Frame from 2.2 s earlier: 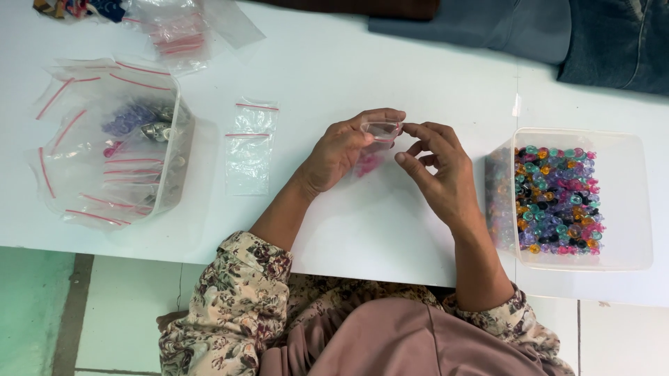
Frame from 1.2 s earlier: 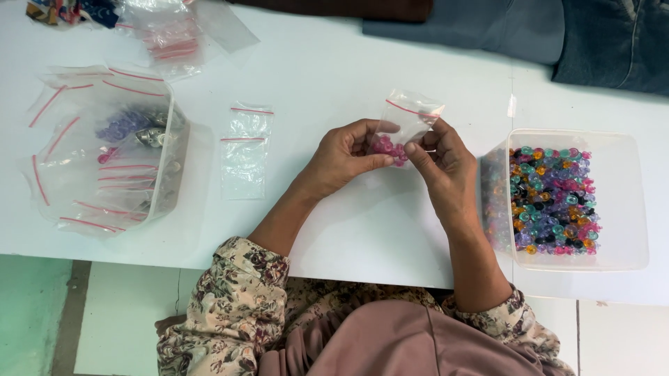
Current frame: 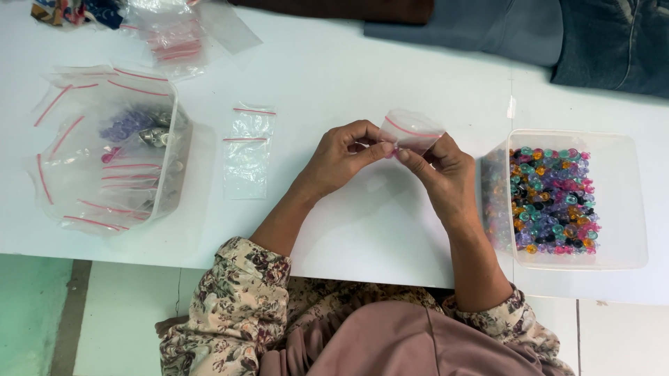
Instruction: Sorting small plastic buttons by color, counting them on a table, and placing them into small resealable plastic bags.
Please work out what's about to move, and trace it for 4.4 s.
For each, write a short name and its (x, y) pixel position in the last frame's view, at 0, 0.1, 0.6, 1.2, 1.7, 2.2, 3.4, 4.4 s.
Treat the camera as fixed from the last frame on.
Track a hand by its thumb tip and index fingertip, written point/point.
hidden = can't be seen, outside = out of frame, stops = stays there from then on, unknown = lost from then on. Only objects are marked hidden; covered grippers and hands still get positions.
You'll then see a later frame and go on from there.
zip bag of pink buttons: (408, 139) (410, 138) (408, 147) (411, 142) (413, 144) (400, 145) (348, 135) (121, 113)
left hand: (395, 150)/(392, 148) (397, 149)/(394, 151) (395, 152)/(388, 155) (402, 157)/(394, 157) (402, 160)/(393, 159) (395, 148)/(387, 147) (277, 113)/(286, 108) (128, 191)/(120, 174)
right hand: (390, 151)/(400, 153) (392, 154)/(403, 157) (403, 148)/(408, 159) (421, 137)/(423, 143) (417, 139)/(421, 140) (411, 142)/(413, 141) (373, 133)/(374, 128) (82, 82)/(78, 75)

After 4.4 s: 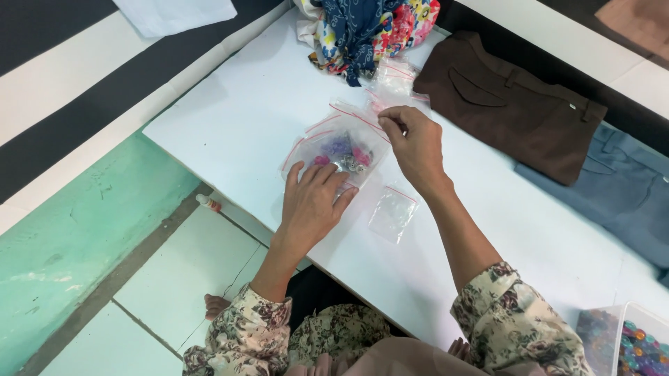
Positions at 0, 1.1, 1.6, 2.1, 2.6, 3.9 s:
zip bag of pink buttons: (368, 141) (375, 154) stops
left hand: (356, 189)/(346, 175) (558, 240)/(562, 224) (611, 331)/(618, 332) (604, 322)/(607, 323) (623, 324)/(625, 324) (552, 273)/(555, 262)
right hand: (384, 120)/(382, 115) outside outside/(668, 352) (630, 363)/(631, 348) (634, 361)/(632, 354) (578, 307)/(583, 295)

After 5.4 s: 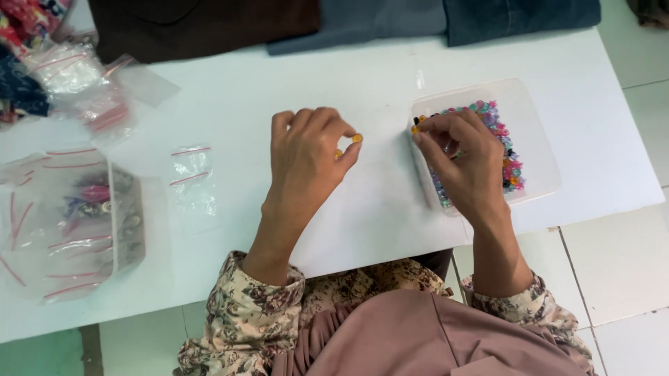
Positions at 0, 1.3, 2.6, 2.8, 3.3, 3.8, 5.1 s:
orange button: (358, 138) (325, 169) stops
orange button: (416, 129) (336, 167) stops
orange button: hidden hidden (364, 190) (343, 182) stops
left hand: (357, 146)/(348, 135) (425, 147)/(429, 147) (327, 184)/(322, 176) (323, 189)/(318, 182) (340, 179)/(334, 175) (427, 158)/(431, 167) (439, 147)/(441, 153)
right hand: (417, 135)/(422, 126) (448, 158)/(451, 147) (366, 194)/(363, 181) (347, 185)/(343, 177) (359, 196)/(353, 187) (457, 164)/(454, 148) (461, 138)/(463, 133)

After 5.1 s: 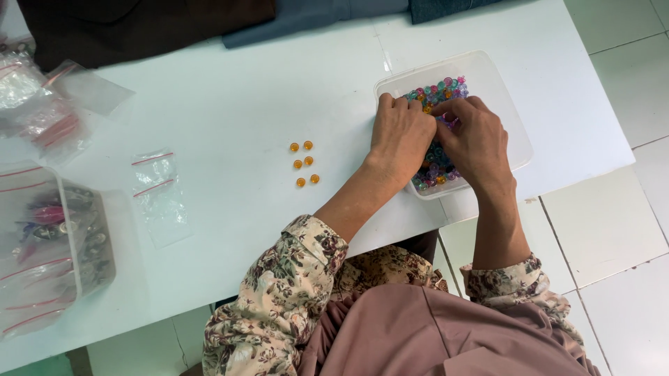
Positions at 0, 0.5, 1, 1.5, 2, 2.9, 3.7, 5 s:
clear zip bag with red seal: (162, 212) (162, 212) (162, 212) (162, 212) (162, 212) (162, 212) (162, 212) (243, 110)
orange button: hidden (317, 180) (308, 200) stops
orange button: hidden (346, 187) (320, 193) stops
orange button: hidden hidden hidden hidden hidden (332, 219) hidden (321, 208)
left hand: (413, 130)/(415, 136) (319, 186)/(309, 180) (313, 201)/(301, 189) (414, 164)/(414, 158) (404, 156)/(410, 161) (311, 221)/(307, 220) (210, 235)/(206, 230) (230, 124)/(226, 124)
right hand: (434, 119)/(436, 114) (344, 193)/(343, 178) (331, 198)/(323, 186) (439, 159)/(435, 146) (437, 168)/(433, 156) (333, 219)/(329, 209) (266, 208)/(259, 199) (284, 122)/(272, 111)

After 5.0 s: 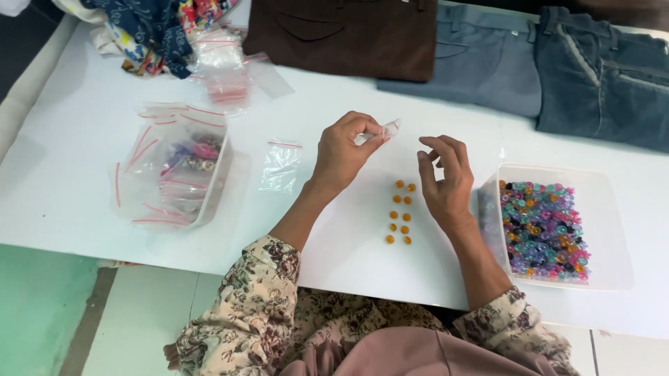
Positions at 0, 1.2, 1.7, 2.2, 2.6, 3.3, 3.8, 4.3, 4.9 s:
clear zip bag with red seal: (380, 133) (389, 170) (375, 155) (383, 169) (387, 174) (354, 142) (378, 166) (387, 178) (367, 152)
orange button: (399, 184) hidden (400, 183) (415, 163) hidden hidden hidden hidden hidden
orange button: (396, 198) (396, 198) (396, 198) (396, 198) (396, 198) (405, 184) (411, 174) hidden hidden
left hand: (384, 137)/(381, 135) (407, 179)/(403, 147) (388, 165)/(382, 136) (395, 179)/(392, 150) (400, 185)/(399, 154) (369, 149)/(360, 121) (392, 176)/(389, 146) (402, 188)/(401, 158) (381, 162)/(375, 132)
right hand: (425, 153)/(423, 141) (425, 160)/(413, 153) (404, 186)/(404, 175) (420, 163)/(420, 158) (418, 163)/(416, 157) (396, 197)/(395, 185) (411, 175)/(411, 164) (410, 171)/(410, 162) (399, 215)/(393, 201)

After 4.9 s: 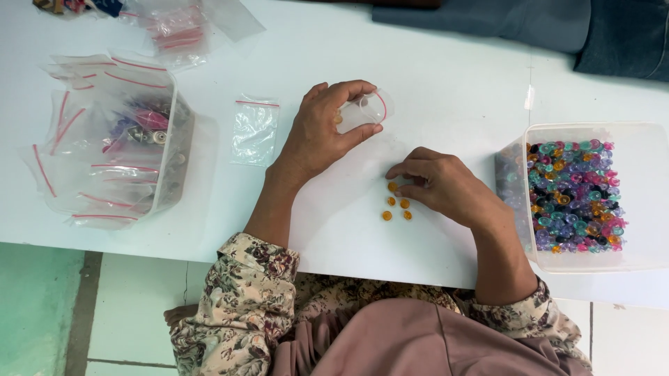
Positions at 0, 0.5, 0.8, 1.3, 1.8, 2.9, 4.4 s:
clear zip bag with red seal: (362, 111) (378, 131) (388, 144) (390, 146) (365, 110) (391, 146) (396, 151)
orange button: (392, 187) (414, 149) (416, 141) hidden hidden hidden hidden
orange button: (387, 215) (387, 215) (387, 215) (387, 215) (387, 215) (387, 215) (426, 154)
orange button: (408, 215) (408, 215) (408, 215) (408, 215) (408, 215) (408, 215) (428, 154)
left hand: (379, 130)/(371, 90) (394, 150)/(391, 112) (404, 164)/(404, 125) (405, 168)/(405, 129) (381, 132)/(376, 91) (406, 168)/(407, 129) (410, 175)/(413, 134)
right hand: (400, 194)/(393, 177) (416, 157)/(416, 142) (417, 147)/(419, 134) (415, 144)/(416, 130) (402, 204)/(393, 186) (421, 147)/(421, 134) (420, 163)/(424, 146)

